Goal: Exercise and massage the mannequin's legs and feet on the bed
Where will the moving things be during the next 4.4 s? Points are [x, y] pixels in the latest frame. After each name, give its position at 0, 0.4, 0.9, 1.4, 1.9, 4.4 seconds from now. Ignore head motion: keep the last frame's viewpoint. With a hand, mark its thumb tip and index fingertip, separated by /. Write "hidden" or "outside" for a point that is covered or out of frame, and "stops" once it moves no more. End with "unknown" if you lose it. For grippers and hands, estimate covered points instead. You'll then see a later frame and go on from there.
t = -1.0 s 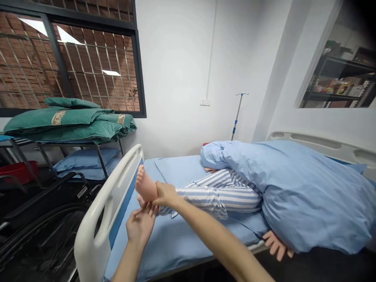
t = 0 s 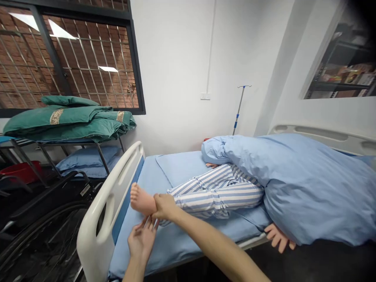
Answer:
mannequin's left leg in striped pajamas: [201, 204] [227, 168] [213, 175] [199, 202] [201, 214] [203, 214]
left hand: [142, 225]/[145, 218] [194, 158]/[200, 132] [175, 165]/[178, 146] [145, 217]/[144, 209] [151, 237]/[148, 236] [146, 230]/[148, 226]
right hand: [153, 217]/[154, 203] [200, 138]/[198, 132] [184, 151]/[181, 141] [151, 211]/[154, 197] [153, 237]/[153, 223] [182, 259]/[175, 253]

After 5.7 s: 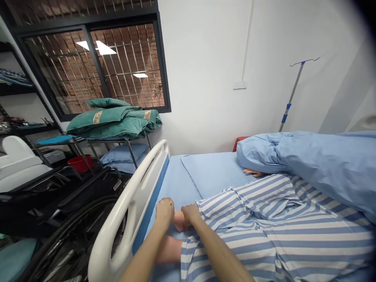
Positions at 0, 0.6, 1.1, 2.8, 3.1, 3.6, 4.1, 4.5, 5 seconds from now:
mannequin's right leg in striped pajamas: [235, 204] [236, 204] [237, 204] [230, 203] [232, 200] [229, 202] [242, 173] [245, 167] [238, 178]
right hand: [187, 230]/[184, 214] [186, 227]/[184, 211] [185, 228]/[184, 211] [185, 220]/[184, 213] [212, 218]/[206, 216] [254, 225]/[250, 220] [249, 187]/[250, 175] [260, 185]/[261, 172] [257, 190]/[251, 185]

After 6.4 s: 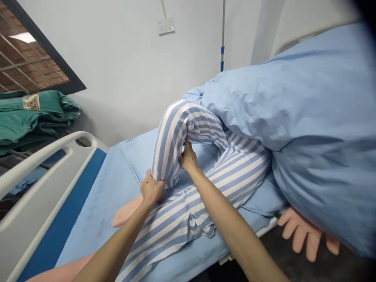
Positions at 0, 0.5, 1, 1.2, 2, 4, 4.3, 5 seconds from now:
mannequin's left leg in striped pajamas: [179, 219] [179, 219] [179, 219] [179, 219] [179, 219] [171, 209] [186, 199] [214, 178]
mannequin's right leg in striped pajamas: [175, 129] [166, 141] [149, 181] [149, 183] [168, 135] [125, 202] stops
left hand: [163, 179]/[155, 174] [150, 192]/[145, 184] [105, 215]/[113, 199] [107, 218]/[116, 200] [154, 186]/[151, 176] [104, 247]/[109, 229] unknown
right hand: [182, 152]/[185, 136] [180, 154]/[180, 142] [182, 179]/[178, 172] unknown

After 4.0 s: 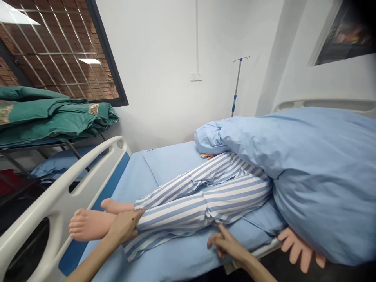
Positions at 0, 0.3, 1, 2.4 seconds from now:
mannequin's left leg in striped pajamas: [191, 211] [208, 202] [232, 188] [210, 195]
right hand: [214, 242]/[209, 232] [225, 221]/[221, 216] [254, 201]/[255, 209] [252, 198]/[248, 204]

